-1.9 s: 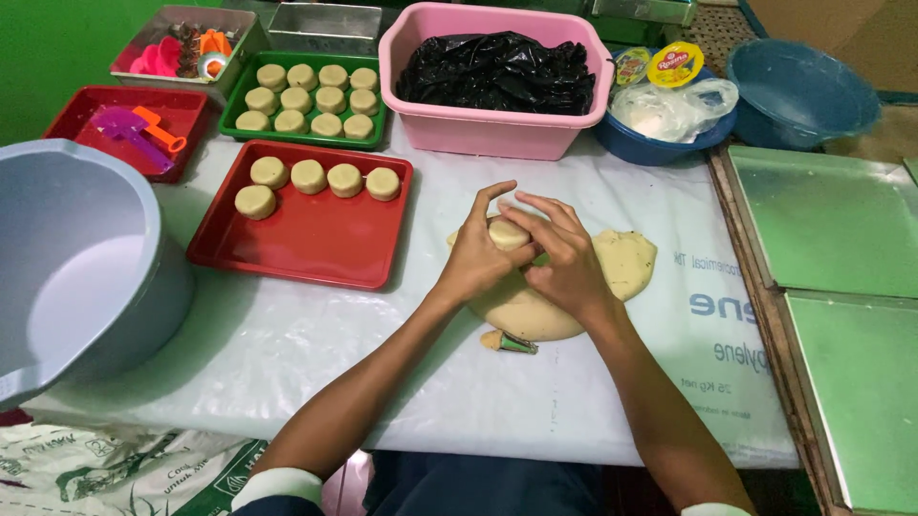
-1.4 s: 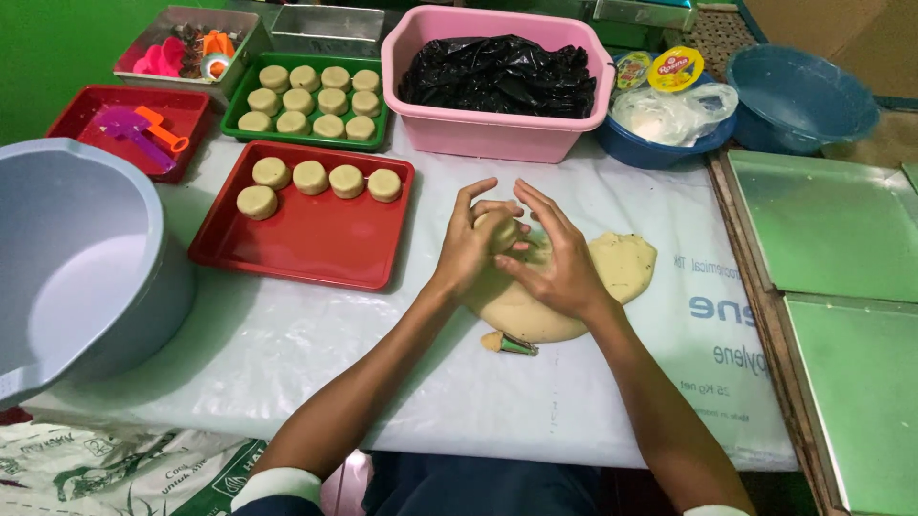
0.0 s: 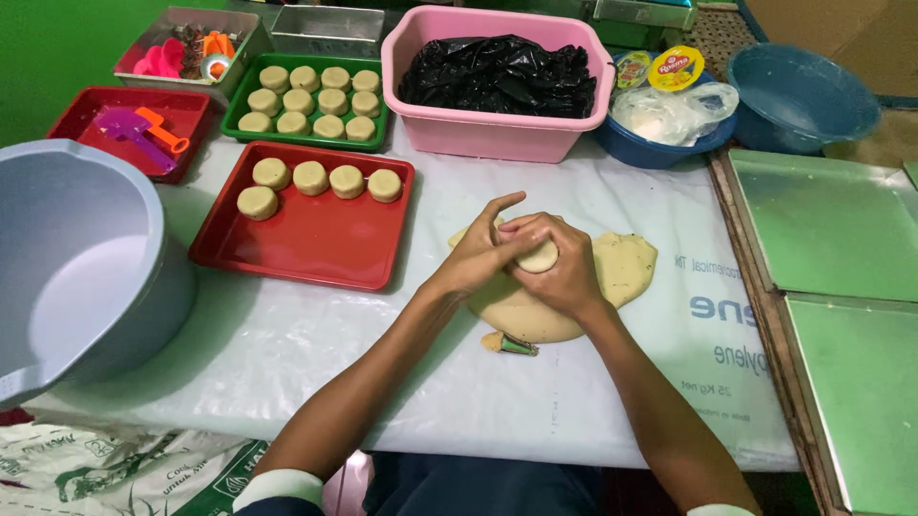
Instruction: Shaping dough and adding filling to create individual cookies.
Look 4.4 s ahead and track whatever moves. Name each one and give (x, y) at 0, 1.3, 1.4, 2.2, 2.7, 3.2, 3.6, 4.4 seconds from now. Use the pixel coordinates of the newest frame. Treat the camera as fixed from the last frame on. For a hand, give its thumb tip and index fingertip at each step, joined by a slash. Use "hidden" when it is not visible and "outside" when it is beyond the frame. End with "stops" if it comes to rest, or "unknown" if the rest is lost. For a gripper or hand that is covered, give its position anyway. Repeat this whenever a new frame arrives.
round dough cookie: (536, 254) (513, 235) stops
left hand: (535, 237)/(519, 192) (542, 253)/(528, 201) (544, 275)/(528, 205) (535, 261)/(521, 209) (540, 263)/(523, 212) (539, 262)/(520, 207) (538, 257)/(518, 203) (534, 260)/(519, 211)
right hand: (506, 259)/(510, 240) (515, 251)/(505, 225) (514, 252)/(503, 230) (509, 256)/(499, 229) (510, 253)/(497, 228) (517, 253)/(502, 223) (519, 252)/(505, 221) (510, 256)/(497, 231)

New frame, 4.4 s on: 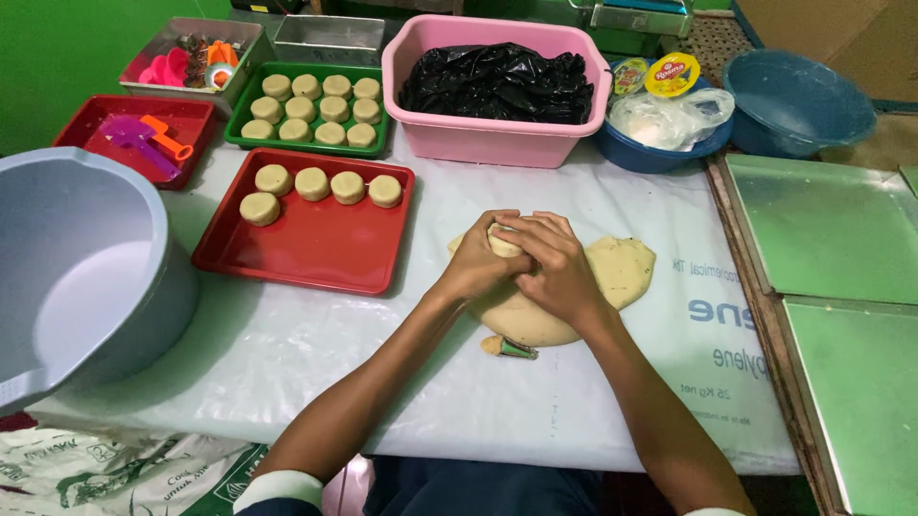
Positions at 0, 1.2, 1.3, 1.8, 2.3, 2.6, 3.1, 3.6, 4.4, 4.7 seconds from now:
round dough cookie: (505, 241) (529, 253) (531, 254) (534, 254) (531, 255) (520, 232) (523, 237) (520, 234) (517, 239) (529, 253)
left hand: (532, 263)/(517, 215) (532, 244)/(511, 190) (534, 246)/(511, 192) (538, 256)/(517, 188) (539, 253)/(515, 194) (501, 205)/(500, 201) (519, 225)/(503, 193) (502, 212)/(499, 195) (507, 213)/(502, 203) (540, 239)/(519, 199)
right hand: (508, 260)/(495, 235) (492, 270)/(503, 210) (490, 268)/(497, 225) (496, 264)/(509, 213) (495, 266)/(503, 239) (500, 256)/(529, 185) (543, 220)/(510, 201) (534, 228)/(510, 196) (501, 257)/(510, 222) (498, 263)/(527, 229)

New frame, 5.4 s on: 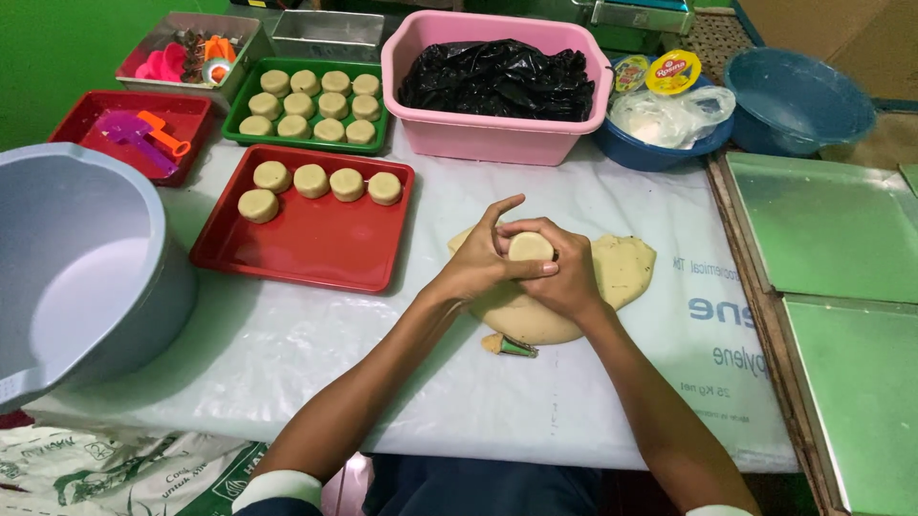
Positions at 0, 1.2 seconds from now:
left hand: (540, 269)/(521, 197) (527, 228)/(500, 195)
right hand: (503, 261)/(504, 231) (502, 263)/(508, 198)

